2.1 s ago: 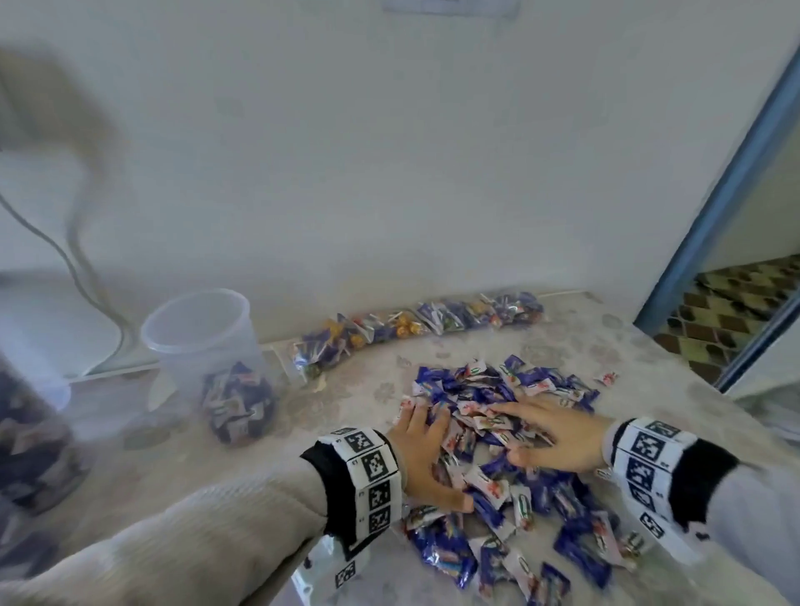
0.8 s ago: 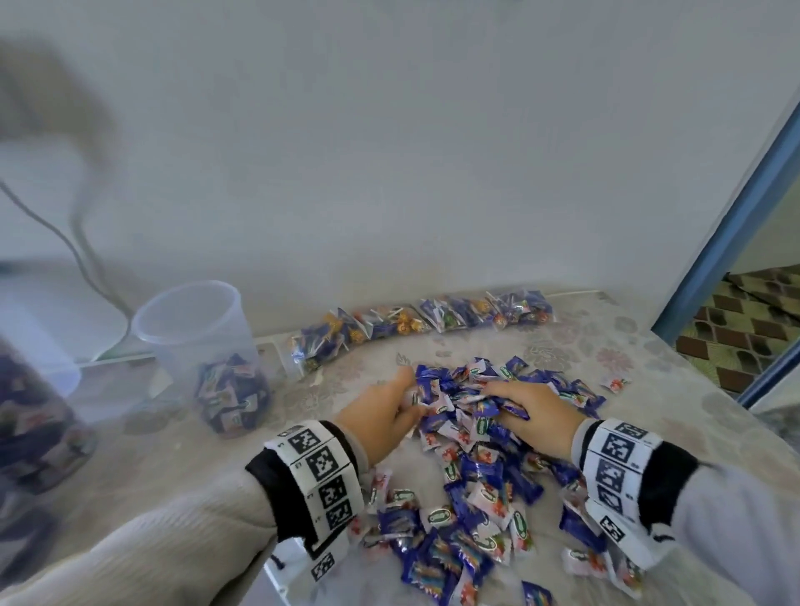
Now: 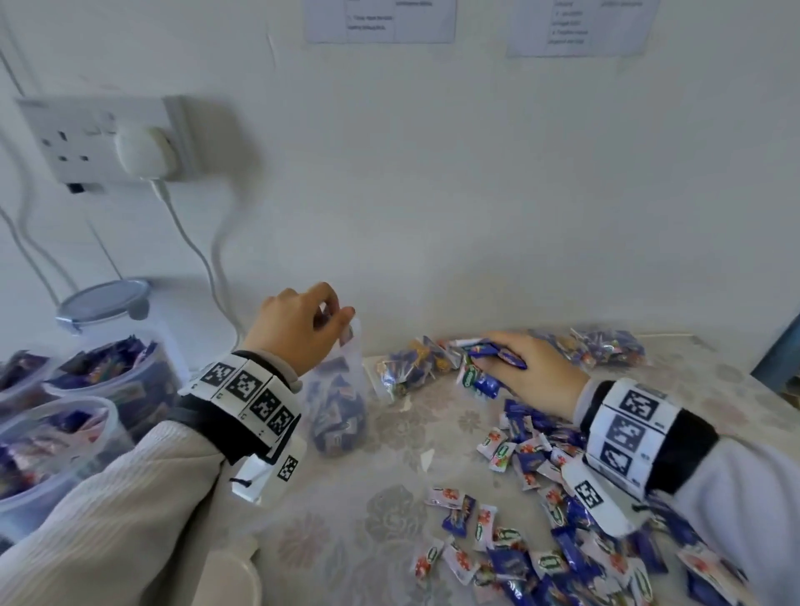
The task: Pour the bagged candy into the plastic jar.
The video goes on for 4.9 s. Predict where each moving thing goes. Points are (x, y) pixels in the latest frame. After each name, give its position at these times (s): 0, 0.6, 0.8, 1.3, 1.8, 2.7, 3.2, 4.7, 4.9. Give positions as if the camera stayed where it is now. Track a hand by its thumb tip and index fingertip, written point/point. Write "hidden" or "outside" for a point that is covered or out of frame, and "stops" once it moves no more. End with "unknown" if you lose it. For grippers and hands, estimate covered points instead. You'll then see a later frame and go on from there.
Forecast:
clear plastic jar: (331, 394) (331, 394) (331, 394) (320, 383) (323, 396) (366, 500) stops
pile of wrapped candies: (556, 519) (556, 519) (556, 519) (556, 519) (556, 519) (556, 519) (563, 502) (649, 568) (599, 584)
handful of wrapped candies: (488, 362) (329, 310) (324, 303) hidden hidden hidden hidden hidden hidden
left hand: (350, 304)/(333, 310) (322, 359)/(286, 313) (320, 360)/(286, 312) (322, 356)/(285, 311) (324, 380)/(294, 321) (376, 486)/(283, 424) (558, 510)/(501, 473) (568, 506)/(559, 505) (562, 415)/(550, 415)
right hand: (473, 356)/(464, 355) (308, 313)/(330, 310) (291, 303)/(332, 310) (319, 302)/(316, 303) (337, 343)/(335, 318) (434, 471)/(408, 403) (567, 439)/(545, 395) (601, 489)/(590, 478) (592, 454)/(575, 433)

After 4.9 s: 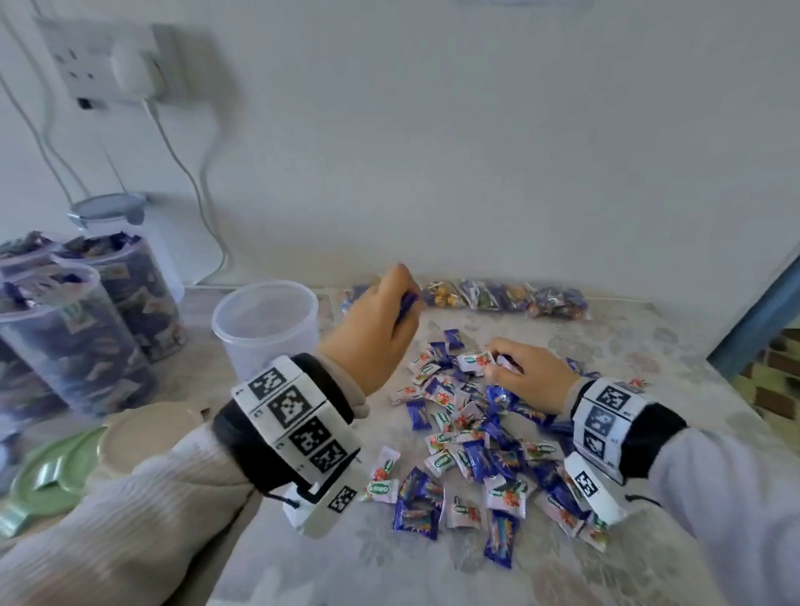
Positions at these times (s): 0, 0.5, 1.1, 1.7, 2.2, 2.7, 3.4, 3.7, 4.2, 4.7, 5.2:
pile of wrapped candies: (481, 444) (481, 444) (481, 444) (481, 444) (481, 444) (490, 443) (500, 439) (490, 447) (498, 470) (515, 471) (496, 457)
handful of wrapped candies: (490, 364) (421, 280) (292, 286) (274, 260) hidden hidden hidden hidden hidden hidden hidden
left hand: (422, 300)/(414, 300) (298, 300)/(291, 312) (247, 337)/(235, 260) (257, 337)/(242, 271) (275, 325)/(252, 266) (400, 415)/(364, 379) (457, 345)/(449, 324) (456, 353)/(450, 332) (475, 408)/(475, 384) (438, 564)/(450, 409) (480, 490)/(466, 418)
right hand: (484, 365)/(480, 351) (412, 287)/(415, 294) (233, 288)/(265, 293) (232, 244)/(248, 263) (308, 266)/(295, 270) (557, 353)/(567, 343) (512, 359)/(502, 343) (493, 363)/(490, 343) (508, 432)/(495, 401) (617, 566)/(550, 423) (519, 513)/(494, 422)

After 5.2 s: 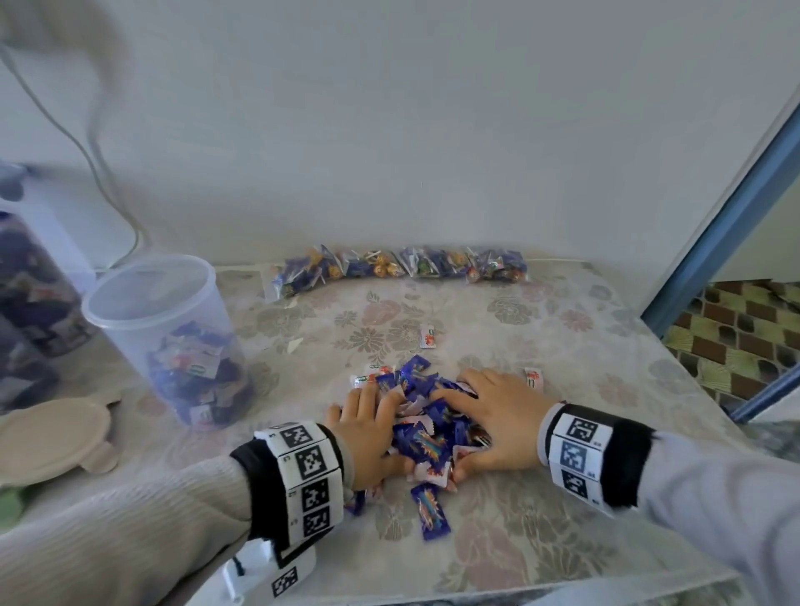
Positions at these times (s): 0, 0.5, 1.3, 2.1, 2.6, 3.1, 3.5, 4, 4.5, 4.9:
pile of wrapped candies: (422, 425) (415, 434) (377, 434) (377, 434) (377, 434) (377, 434) (377, 434) (377, 434) (404, 439) (418, 440)
handful of wrapped candies: hidden (452, 370) (392, 284) (151, 254) (142, 254) (111, 254) hidden hidden hidden hidden
left hand: (412, 459)/(399, 388) (383, 381)/(378, 378) (154, 237)/(152, 234) (106, 311)/(104, 238) (109, 314)/(110, 244) (114, 318)/(121, 248) (111, 315)/(116, 249) (188, 321)/(202, 293) (384, 398)/(380, 366) (369, 451)/(333, 383)
right hand: (446, 478)/(427, 390) (433, 381)/(431, 364) (369, 296)/(373, 278) (107, 260)/(132, 252) (98, 246)/(124, 260) (135, 232)/(122, 249) (146, 264)/(142, 251) (354, 302)/(344, 298) (392, 371)/(393, 354) (494, 385)/(491, 353)

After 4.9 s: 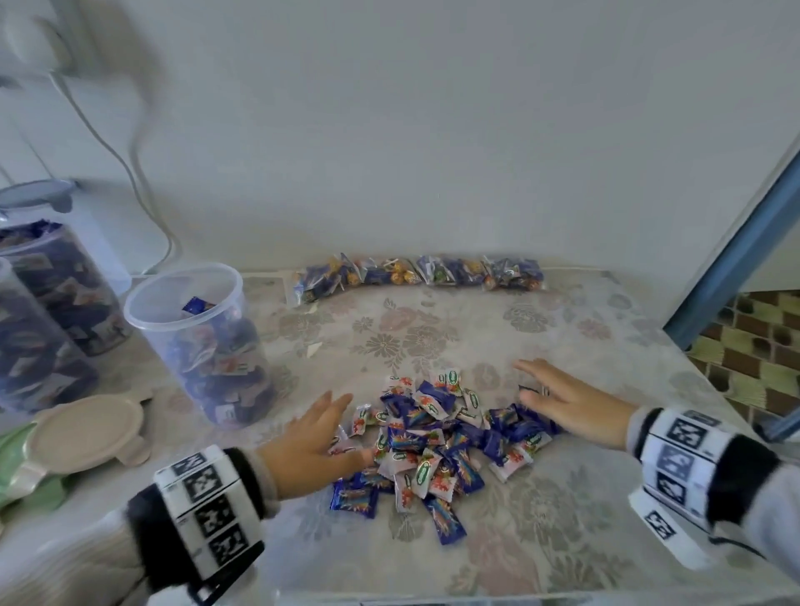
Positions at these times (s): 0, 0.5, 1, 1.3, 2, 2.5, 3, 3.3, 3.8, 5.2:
pile of wrapped candies: (431, 444) (440, 441) (431, 426) (439, 434) (394, 435) (394, 435) (394, 435) (394, 435) (426, 434) (439, 471)
handful of wrapped candies: hidden hidden hidden (473, 386) (414, 337) (290, 226) (168, 263) hidden hidden hidden
left hand: (384, 453)/(350, 386) (450, 492)/(414, 382) (407, 424)/(394, 389) (398, 402)/(386, 387) (165, 229)/(155, 224) (154, 279)/(139, 217) (148, 317)/(154, 260) (171, 310)/(127, 254) (398, 387)/(396, 350) (374, 427)/(381, 405)
right hand: (507, 392)/(505, 360) (461, 496)/(434, 387) (443, 432)/(428, 388) (452, 398)/(456, 396) (385, 344)/(392, 347) (256, 232)/(264, 240) (136, 227)/(158, 248) (240, 238)/(213, 254) (435, 384)/(432, 358) (437, 414)/(427, 394)

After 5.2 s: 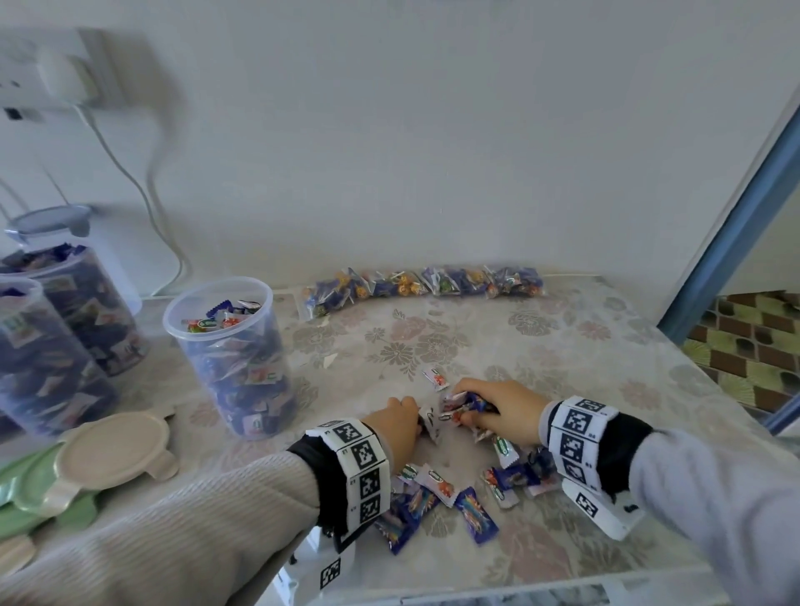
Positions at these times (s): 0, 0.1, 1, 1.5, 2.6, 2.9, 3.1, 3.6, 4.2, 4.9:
pile of wrapped candies: (456, 475) (445, 456) (445, 456) (445, 456) (445, 456) (445, 456) (445, 456) (445, 456) (445, 456) (448, 494)
handful of wrapped candies: (468, 405) (465, 391) (396, 292) (243, 229) (175, 264) hidden hidden hidden hidden hidden
left hand: (397, 430)/(401, 409) (396, 426)/(396, 409) (206, 255)/(209, 257) (221, 316)/(194, 268) (188, 331)/(183, 275) (191, 334)/(190, 278) (187, 334)/(179, 279) (183, 333)/(180, 277) (207, 330)/(200, 297) (448, 406)/(451, 377)
right hand: (458, 413)/(446, 396) (458, 401)/(450, 384) (369, 294)/(373, 281) (225, 238)/(227, 227) (141, 217)/(150, 257) (198, 301)/(156, 281) (211, 329)/(171, 313) (198, 325)/(183, 326) (344, 314)/(321, 301) (492, 482)/(485, 427)

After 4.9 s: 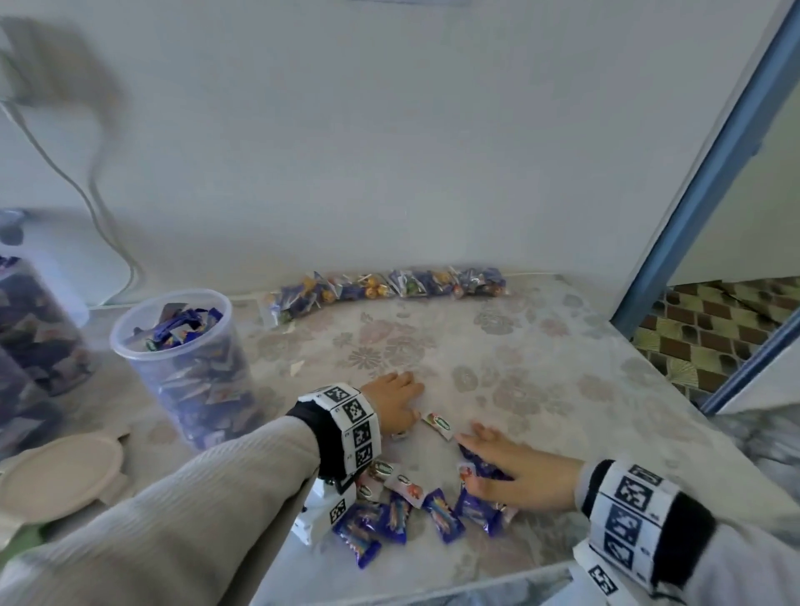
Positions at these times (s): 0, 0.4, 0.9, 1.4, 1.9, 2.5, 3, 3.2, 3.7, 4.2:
pile of wrapped candies: (419, 494) (420, 503) (430, 494) (422, 480) (417, 466) (425, 470) stops
handful of wrapped candies: hidden hidden hidden hidden (396, 472) (370, 472) (123, 311) (146, 267) hidden hidden
handful of wrapped candies: hidden hidden hidden hidden (458, 472) (532, 451) (497, 455) (447, 451) (280, 311) (153, 282)
left hand: (416, 409)/(419, 379) (408, 455)/(415, 423) (424, 555)/(352, 452) (429, 499)/(397, 445) (407, 488)/(399, 478) (379, 468)/(380, 468) (139, 306)/(132, 296) (152, 267)/(148, 257) (133, 334)/(137, 265) (141, 356)/(149, 288)
right hand: (458, 484)/(452, 428) (439, 475)/(423, 426) (508, 542)/(496, 437) (439, 526)/(429, 453) (459, 496)/(459, 479) (506, 445)/(502, 440) (464, 442)/(462, 438) (416, 437)/(412, 434) (251, 301)/(238, 298) (98, 264)/(118, 270)

